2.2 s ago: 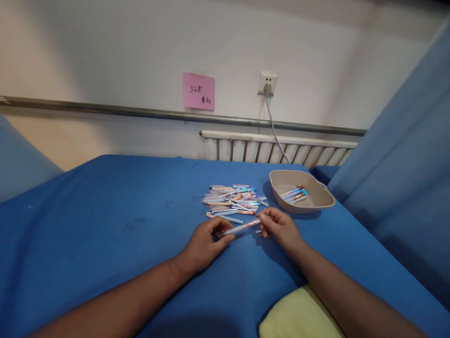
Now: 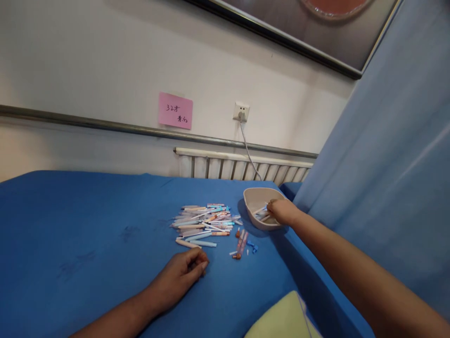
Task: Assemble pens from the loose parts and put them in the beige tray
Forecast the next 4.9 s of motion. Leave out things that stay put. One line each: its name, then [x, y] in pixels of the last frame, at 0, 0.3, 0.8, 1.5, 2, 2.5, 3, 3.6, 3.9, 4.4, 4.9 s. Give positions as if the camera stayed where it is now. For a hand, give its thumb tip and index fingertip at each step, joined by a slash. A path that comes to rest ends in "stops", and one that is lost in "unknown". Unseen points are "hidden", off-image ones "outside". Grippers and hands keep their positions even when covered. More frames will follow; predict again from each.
peach pen barrel: [186, 244] [186, 244] [186, 244] [186, 244] [194, 247] [198, 241] [171, 258] [189, 252] [178, 245] [170, 239] [181, 239]
pink printed pen top tube: [244, 242] [244, 242] [244, 242] [244, 242] [244, 242] [240, 246] [238, 249] stops
pink printed pen top tube: [241, 239] [241, 239] [241, 239] [241, 239] [241, 239] [241, 239] [241, 239] [233, 240] [230, 245] stops
small brown pen topper: [237, 256] [237, 256] [237, 256] [237, 256] [237, 256] [237, 256] [237, 256] [229, 268] [219, 267] [221, 261] [221, 261]
small blue pen topper: [254, 248] [254, 248] [254, 248] hidden hidden hidden [254, 257] [228, 254] [219, 255] stops
left hand: [208, 264]/[205, 271] [208, 264]/[205, 272] [208, 265]/[205, 273] [184, 240]/[186, 239] [184, 251]/[189, 246] [189, 243]/[186, 245] [177, 262]/[168, 269] [203, 253]/[198, 268] [195, 245]/[192, 258] [187, 235]/[190, 245] [189, 236]/[190, 247]

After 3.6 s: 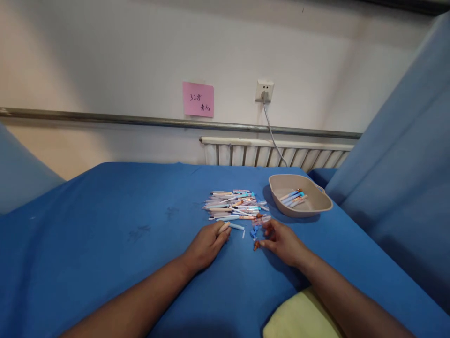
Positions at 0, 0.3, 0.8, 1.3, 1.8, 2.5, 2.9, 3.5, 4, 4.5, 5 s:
peach pen barrel: [223, 228] [212, 221] [206, 216] [214, 216] [224, 229] [226, 232] [222, 230] [220, 229] [217, 229] [210, 225] [210, 226]
thin white ink refill: hidden hidden hidden hidden hidden [253, 206] [249, 213] [243, 222] [237, 231] [255, 215] [247, 217]
small brown pen topper: [257, 245] [248, 244] [248, 239] stops
left hand: [233, 230]/[229, 242] [225, 223]/[222, 233] [217, 213]/[220, 223] [219, 215]/[220, 224] [228, 233]/[233, 230] [227, 237]/[232, 231] [226, 233]/[225, 236] [228, 230]/[227, 234] [233, 232]/[230, 239] [229, 228]/[225, 230] [231, 230]/[226, 231]
right hand: [259, 244]/[260, 232] [248, 246]/[250, 233] [247, 217]/[246, 215] [247, 223]/[250, 221] [244, 224]/[247, 223] [262, 194]/[263, 198] [248, 222]/[250, 225] [245, 225]/[246, 226] [240, 228]/[236, 230] [266, 195]/[256, 214] [257, 202]/[250, 215]

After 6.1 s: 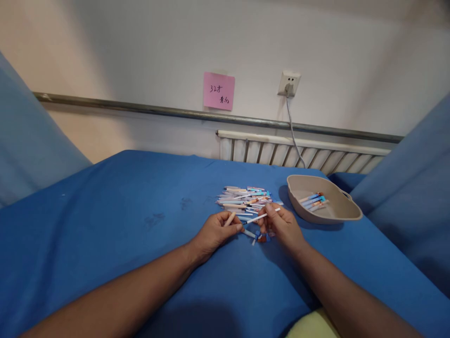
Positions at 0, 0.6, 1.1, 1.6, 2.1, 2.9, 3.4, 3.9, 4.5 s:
peach pen barrel: [229, 220] [228, 220] [229, 221] [232, 219] [234, 223] [235, 215] [231, 216] [240, 227] [244, 238]
thin white ink refill: [262, 216] [257, 222] [247, 227] [249, 218] [252, 223] [241, 207] [237, 207] [248, 220] [258, 235]
pink printed pen top tube: [280, 233] [280, 233] [280, 233] [280, 233] [280, 233] [280, 233] [280, 233] [274, 235] [276, 225]
left hand: [246, 227]/[241, 227] [245, 228]/[239, 227] [245, 230]/[242, 219] [237, 221]/[240, 224] [239, 227]/[242, 228] [239, 217]/[242, 213] [237, 215]/[240, 209] [247, 229]/[249, 224] [252, 241]/[261, 240]
right hand: [267, 205]/[260, 217] [256, 220]/[254, 225] [249, 230]/[249, 229] [258, 221]/[256, 220] [255, 225]/[253, 225] unknown

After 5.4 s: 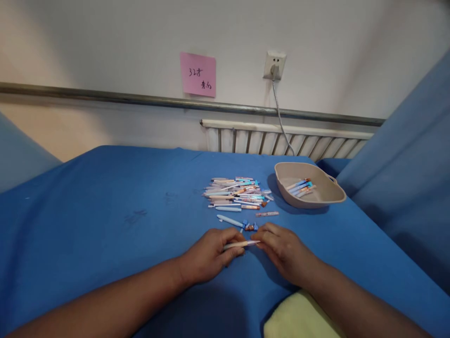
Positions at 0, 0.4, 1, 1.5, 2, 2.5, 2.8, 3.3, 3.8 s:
peach pen barrel: [233, 245] [233, 248] [234, 249] [228, 238] [229, 228] [230, 229] [229, 229] [228, 233] [230, 241]
thin white ink refill: [249, 242] [248, 246] [249, 248] [246, 235] [242, 222] [243, 223] [243, 225] [243, 229] [246, 239]
pink printed pen top tube: [258, 241] [256, 245] [255, 246] [260, 233] [279, 230] stops
pink printed pen top tube: [267, 214] [267, 214] [267, 214] [267, 214] [263, 214] [263, 216] [262, 215] [256, 227] [259, 236]
left hand: [245, 250]/[247, 251] [247, 253]/[248, 256] [248, 253]/[256, 255] [239, 239]/[242, 245] [236, 227]/[240, 233] [238, 228]/[243, 232] [237, 230]/[243, 232] [237, 234]/[244, 236] [243, 244]/[247, 244]
right hand: [260, 246]/[250, 244] [261, 250]/[249, 245] [257, 252]/[252, 252] [269, 234]/[263, 235] [271, 215]/[264, 212] [269, 219]/[264, 215] [272, 220]/[263, 216] [266, 232]/[256, 230] [262, 237]/[255, 235]

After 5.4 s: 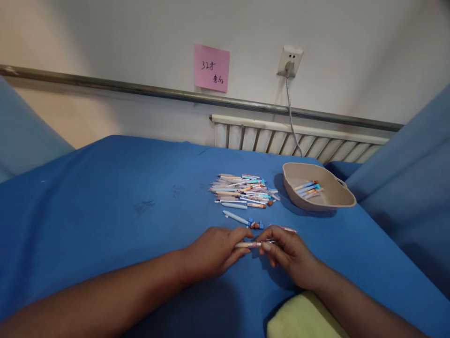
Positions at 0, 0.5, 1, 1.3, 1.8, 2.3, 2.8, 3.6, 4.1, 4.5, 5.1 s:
peach pen barrel: [243, 245] [240, 240] [239, 243] [236, 238] [232, 220] [230, 218] [231, 228] [238, 240] stops
thin white ink refill: hidden hidden hidden [251, 237] [244, 214] [241, 211] [247, 224] hidden hidden hidden hidden
pink printed pen top tube: [262, 244] [263, 240] [263, 242] [266, 235] [267, 220] hidden hidden [275, 217] stops
orange pen top tube with brown end: [257, 206] [257, 206] [257, 206] [257, 206] [257, 206] [252, 207] [260, 223] [251, 237] [254, 239] [255, 240] [259, 241]
left hand: [249, 253]/[251, 243] [248, 244]/[246, 247] [251, 246]/[254, 251] [247, 241]/[249, 246] [243, 219]/[242, 225] [239, 218]/[242, 219] [243, 228]/[250, 229] [246, 245]/[253, 234] [247, 246]/[242, 248] stops
right hand: [262, 243]/[260, 250] [262, 244]/[258, 245] [262, 245]/[259, 245] [269, 238]/[265, 238] [272, 216]/[268, 216] [254, 207]/[253, 207] [268, 225]/[261, 225] [258, 237]/[253, 243] [256, 239]/[257, 248] [256, 239]/[258, 246] [252, 242]/[254, 241]

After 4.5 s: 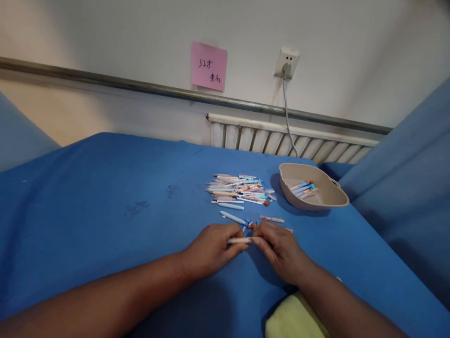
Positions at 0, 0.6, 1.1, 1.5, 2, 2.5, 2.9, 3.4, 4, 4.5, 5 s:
peach pen barrel: [237, 241] [236, 240] [235, 234] [245, 235] [245, 235] [233, 239] [235, 238] [242, 237] [245, 249] [236, 227] [224, 211]
orange pen top tube with brown end: [254, 240] [258, 242] [261, 230] [270, 228] [270, 229] [261, 241] [263, 242] [262, 235] [255, 257] [242, 224] [228, 196]
left hand: [246, 247]/[241, 249] [245, 247]/[239, 249] [246, 239]/[239, 245] [250, 233]/[241, 242] [250, 235]/[242, 243] [247, 244]/[241, 248] [246, 245]/[241, 251] [245, 246]/[245, 247] [246, 249]/[252, 250] [239, 234]/[243, 234] [230, 214]/[233, 213]
right hand: [254, 239]/[256, 247] [250, 243]/[252, 241] [254, 241]/[252, 231] [256, 233]/[257, 232] [257, 231]/[263, 235] [254, 242]/[254, 248] [251, 243]/[254, 250] [251, 242]/[252, 239] [254, 258]/[246, 258] [262, 234]/[257, 229] [247, 233]/[238, 231]

